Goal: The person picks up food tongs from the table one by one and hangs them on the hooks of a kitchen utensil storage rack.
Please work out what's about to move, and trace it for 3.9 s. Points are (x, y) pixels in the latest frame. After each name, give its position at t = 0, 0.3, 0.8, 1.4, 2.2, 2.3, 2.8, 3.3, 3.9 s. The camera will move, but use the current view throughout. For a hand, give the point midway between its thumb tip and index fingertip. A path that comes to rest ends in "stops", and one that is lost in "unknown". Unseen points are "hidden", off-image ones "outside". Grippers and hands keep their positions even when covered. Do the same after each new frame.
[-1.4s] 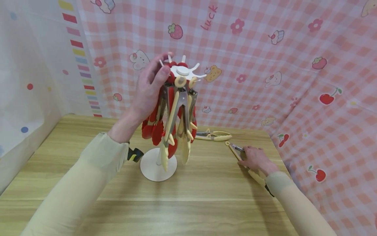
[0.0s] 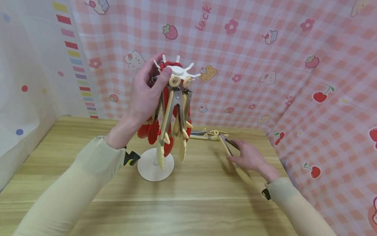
cream and steel tongs with flat tips: (236, 159) (228, 149) (221, 141) (216, 134) (209, 125) (208, 124) (207, 118) (204, 116) (201, 115)
right hand: (226, 146) (222, 140) (215, 134) (211, 129) (204, 120) (203, 119) (202, 113) (199, 111) (196, 110)

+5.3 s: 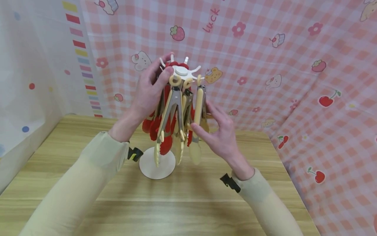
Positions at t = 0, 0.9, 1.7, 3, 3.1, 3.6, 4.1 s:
cream and steel tongs with flat tips: (199, 118) (195, 117) (197, 113) (192, 114) (192, 114) (191, 115) (187, 115)
right hand: (195, 112) (190, 112) (193, 109) (188, 110) (188, 111) (187, 112) (186, 114)

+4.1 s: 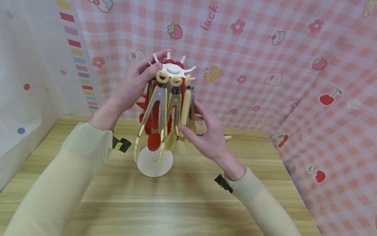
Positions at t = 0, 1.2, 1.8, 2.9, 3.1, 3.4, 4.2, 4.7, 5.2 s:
cream and steel tongs with side prongs: (227, 137) (227, 137) (227, 137) (210, 136) (209, 136) (210, 137) (211, 140) (217, 132) (218, 130)
right hand: (184, 114) (208, 112) (206, 124) (203, 134) (204, 136) (204, 139) (206, 141) (213, 133) (215, 131)

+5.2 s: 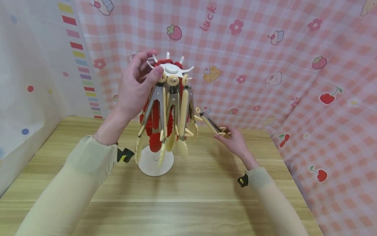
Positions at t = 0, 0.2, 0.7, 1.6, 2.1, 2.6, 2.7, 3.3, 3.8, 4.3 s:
cream and steel tongs with side prongs: (217, 129) (218, 128) (219, 125) (217, 115) (214, 107) (210, 104) (209, 104) (207, 104) (206, 105) (205, 106)
right hand: (215, 131) (216, 130) (216, 127) (215, 117) (211, 110) (208, 107) (207, 107) (206, 107) stops

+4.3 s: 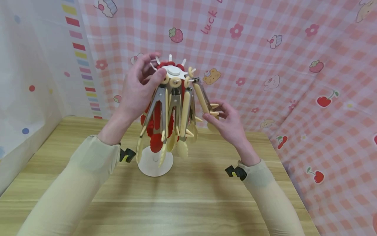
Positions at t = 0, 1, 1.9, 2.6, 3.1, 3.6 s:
cream and steel tongs with side prongs: (206, 107) (200, 108) (196, 108) (194, 109) (194, 109) hidden
right hand: (204, 110) (199, 111) (194, 112) (191, 113) (191, 113) unknown

